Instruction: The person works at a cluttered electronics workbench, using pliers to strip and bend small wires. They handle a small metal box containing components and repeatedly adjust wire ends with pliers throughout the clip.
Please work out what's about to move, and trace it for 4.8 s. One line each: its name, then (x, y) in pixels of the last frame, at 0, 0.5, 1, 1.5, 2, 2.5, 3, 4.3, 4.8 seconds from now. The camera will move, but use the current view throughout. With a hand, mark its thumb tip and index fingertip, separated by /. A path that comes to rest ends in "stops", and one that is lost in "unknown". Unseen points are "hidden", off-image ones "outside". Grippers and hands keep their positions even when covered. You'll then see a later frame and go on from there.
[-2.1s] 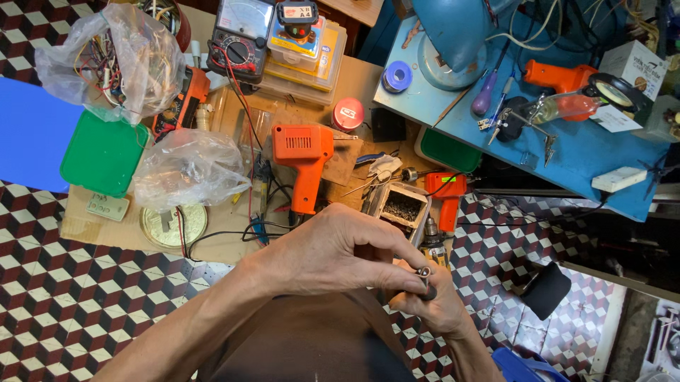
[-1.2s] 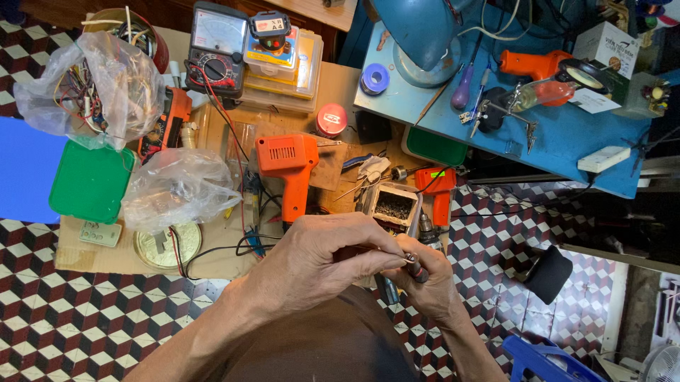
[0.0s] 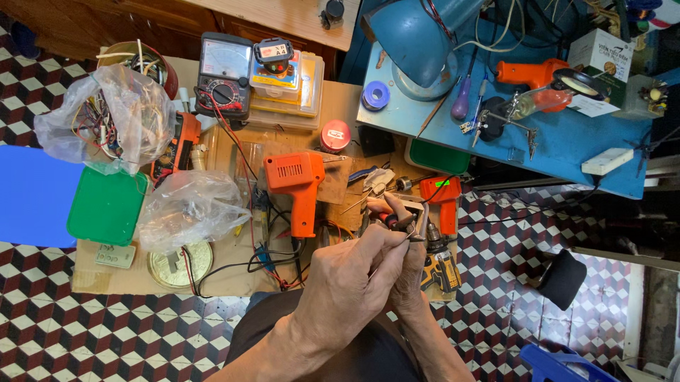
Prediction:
red and black needle-nose pliers: (397, 223) (395, 225) (374, 240) (371, 237) (391, 241) (396, 258) (398, 263) (411, 248) (408, 248)
small looped copper wire: (412, 233) (377, 212) (349, 195) (349, 195) (377, 213) (391, 227) (387, 237) (402, 229) (402, 220)
left hand: (404, 253)/(397, 243) (378, 226)/(379, 226) (341, 202)/(342, 206) (342, 203)/(343, 206) (357, 227)/(359, 214) (366, 243)/(372, 225) (360, 247)/(368, 236) (382, 241)/(383, 226) (388, 238)/(383, 226)
right hand: (402, 225)/(388, 198) (377, 233)/(378, 208) (363, 250)/(352, 266) (361, 248)/(354, 268) (374, 256)/(365, 234) (387, 273)/(367, 258) (381, 283)/(366, 261) (387, 253)/(387, 234) (385, 247)/(386, 240)

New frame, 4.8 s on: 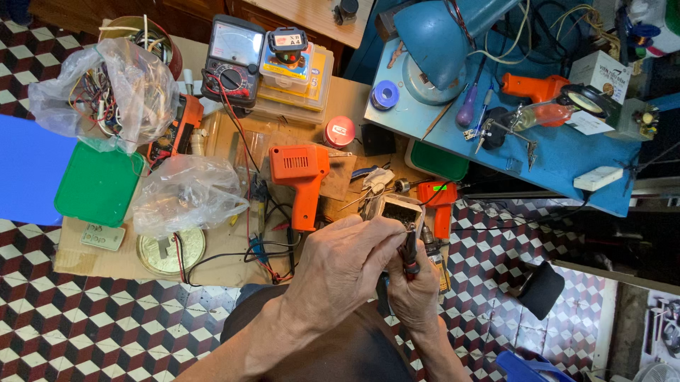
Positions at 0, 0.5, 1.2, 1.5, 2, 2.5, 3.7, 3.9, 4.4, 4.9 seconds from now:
red and black needle-nose pliers: (409, 255) (414, 255) (405, 281) (393, 292) (367, 283) (381, 242) (405, 209) (405, 208) (406, 200) (398, 196)
small looped copper wire: (410, 227) (417, 231) (401, 250) (385, 258) (361, 236) (371, 196) (399, 173) stops
left hand: (400, 246)/(397, 233) (403, 250)/(412, 222) (375, 252)/(403, 239) (361, 260)/(386, 249) (341, 242)/(357, 236) (354, 191)/(368, 192) (391, 165)/(401, 160) (392, 161)/(399, 155) (394, 163)/(393, 154) (393, 168)/(392, 160)
right hand: (386, 251)/(387, 245) (392, 254)/(394, 240) (384, 288)/(366, 276) (378, 308)/(356, 289) (369, 297)/(340, 299) (385, 255)/(361, 262) (398, 217)/(385, 216) (391, 211)/(388, 200) (392, 205)/(391, 198) (387, 194)/(403, 169)

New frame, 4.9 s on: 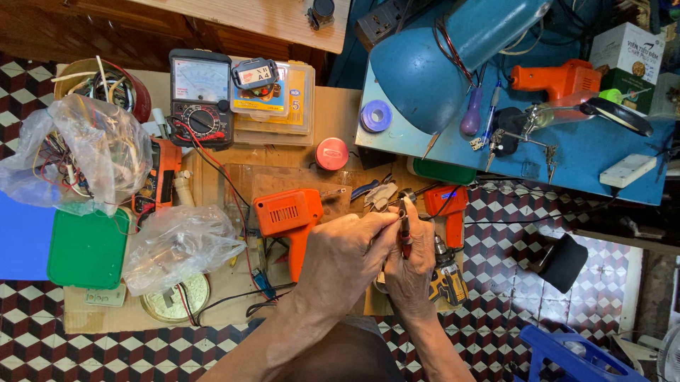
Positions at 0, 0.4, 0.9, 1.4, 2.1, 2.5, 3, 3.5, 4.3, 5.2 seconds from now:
red and black needle-nose pliers: (405, 233) (417, 234) (419, 236) (410, 235) (411, 238) (411, 243) (407, 230) (387, 230) (384, 221) (398, 221)
small looped copper wire: (403, 215) (418, 229) (422, 239) (409, 224) (409, 223) (409, 230) (370, 193) (362, 189) (368, 191) (384, 192)
left hand: (396, 231)/(393, 219) (411, 247)/(405, 239) (415, 253)/(400, 249) (402, 235)/(388, 232) (402, 235)/(391, 231) (402, 239)/(394, 232) (360, 205)/(363, 193) (352, 203)/(357, 191) (359, 200)/(360, 187) (374, 208)/(374, 192)
right hand: (392, 230)/(408, 203) (386, 235)/(421, 208) (392, 237)/(421, 210) (391, 229)/(409, 216) (393, 234)/(405, 219) (393, 237)/(408, 221) (395, 242)/(388, 239) (380, 245)/(374, 249) (377, 236)/(369, 245) (389, 240)/(384, 234)

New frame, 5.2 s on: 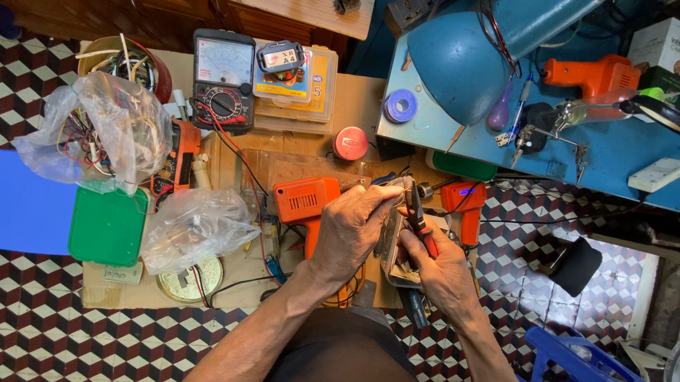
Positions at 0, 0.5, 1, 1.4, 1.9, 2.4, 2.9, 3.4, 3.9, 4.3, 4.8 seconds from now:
red and black needle-nose pliers: (416, 219) (413, 217) (410, 216) (410, 219) (418, 221) (431, 235) (409, 214) (428, 227) (416, 222) (410, 222) (410, 219)
small looped copper wire: (406, 188) (401, 182) (391, 179) (391, 181) (401, 187) (407, 191) (412, 195) (417, 199) (398, 198) (393, 196) (389, 194)
left hand: (396, 203)/(397, 187) (393, 196)/(393, 186) (383, 188)/(388, 184) (384, 189)/(387, 182) (391, 195)/(396, 185) (431, 246)/(413, 223) (403, 184)/(384, 197) (396, 218)/(407, 209) (387, 210)/(394, 194) (381, 207)/(385, 194) (380, 205)/(383, 190)
right hand: (407, 237)/(400, 230) (407, 231)/(399, 224) (403, 233)/(394, 239) (401, 236)/(396, 219) (405, 237)/(405, 214) (417, 239)/(422, 232) (406, 214)/(412, 216) (416, 227)/(423, 216) (408, 231)/(395, 227) stops

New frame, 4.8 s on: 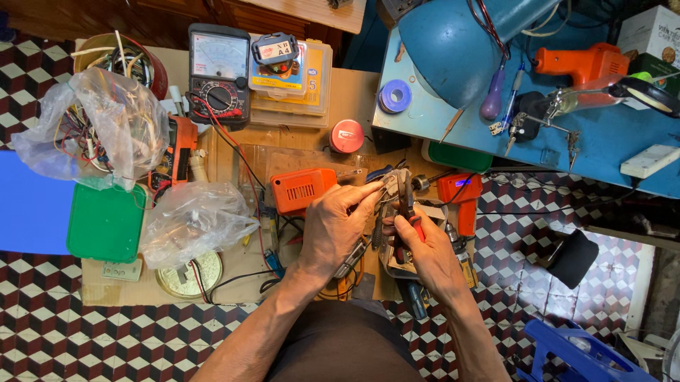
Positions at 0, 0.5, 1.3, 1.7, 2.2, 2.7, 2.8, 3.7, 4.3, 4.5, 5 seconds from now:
red and black needle-nose pliers: (407, 210) (405, 211) (392, 208) (390, 208) (403, 227) (406, 243) (407, 249) (417, 264) (407, 225) (414, 225) (403, 215)
small looped copper wire: (385, 185) (381, 184) (367, 166) (365, 168) (388, 191) (394, 205) (396, 210) (412, 239) (391, 209) (384, 189) (373, 178)
left hand: (376, 196)/(379, 181) (371, 196)/(374, 182) (356, 183)/(356, 165) (354, 186)/(356, 167) (374, 207)/(383, 188) (379, 213)/(388, 207) (382, 219)/(392, 211) (394, 244)/(401, 235) (379, 217)/(385, 209) (370, 198)/(372, 186) (367, 187)/(367, 181)
right hand: (401, 219)/(388, 221) (398, 220)/(393, 222) (389, 217)/(378, 232) (388, 218)/(380, 234) (393, 252)/(386, 230) (389, 254)/(391, 273) (390, 265)/(389, 279) (393, 267)/(396, 273) (399, 237)/(390, 226) (402, 234)/(394, 225) (390, 225)/(382, 229)

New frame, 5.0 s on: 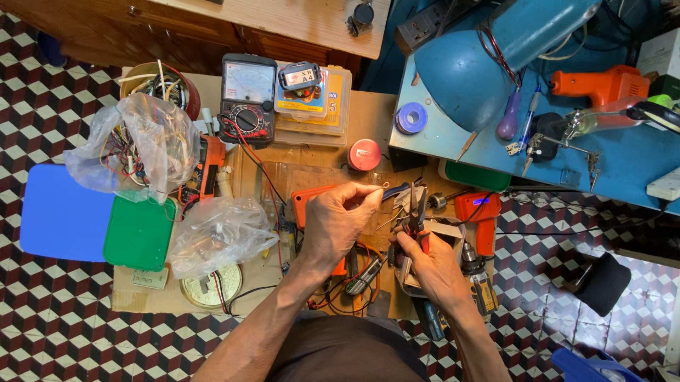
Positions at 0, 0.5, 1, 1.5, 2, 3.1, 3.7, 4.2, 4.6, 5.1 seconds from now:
red and black needle-nose pliers: (415, 225) (408, 223) (406, 221) (403, 219) (398, 220) (415, 228) (419, 238) (418, 239) (420, 230) (407, 222)
small looped copper wire: (385, 187) (381, 187) (380, 187) (383, 185) (380, 186) (408, 201) (414, 211) (411, 211) (404, 203) (394, 194)
left hand: (379, 195)/(380, 190) (376, 195)/(375, 189) (374, 194)/(377, 196) (374, 194)/(379, 187) (375, 195)/(375, 193) (391, 216)/(396, 199) (396, 224)/(404, 207) (388, 226)/(402, 208) (389, 216)/(392, 197) (387, 205)/(389, 192)
right hand: (402, 233)/(394, 239) (394, 232)/(387, 245) (394, 229)/(387, 243) (392, 227)/(387, 247) (387, 228)/(382, 247) (402, 242)/(387, 227) (403, 251)/(395, 260) (403, 253)/(395, 262) (407, 237)/(396, 226) (395, 231)/(391, 236)

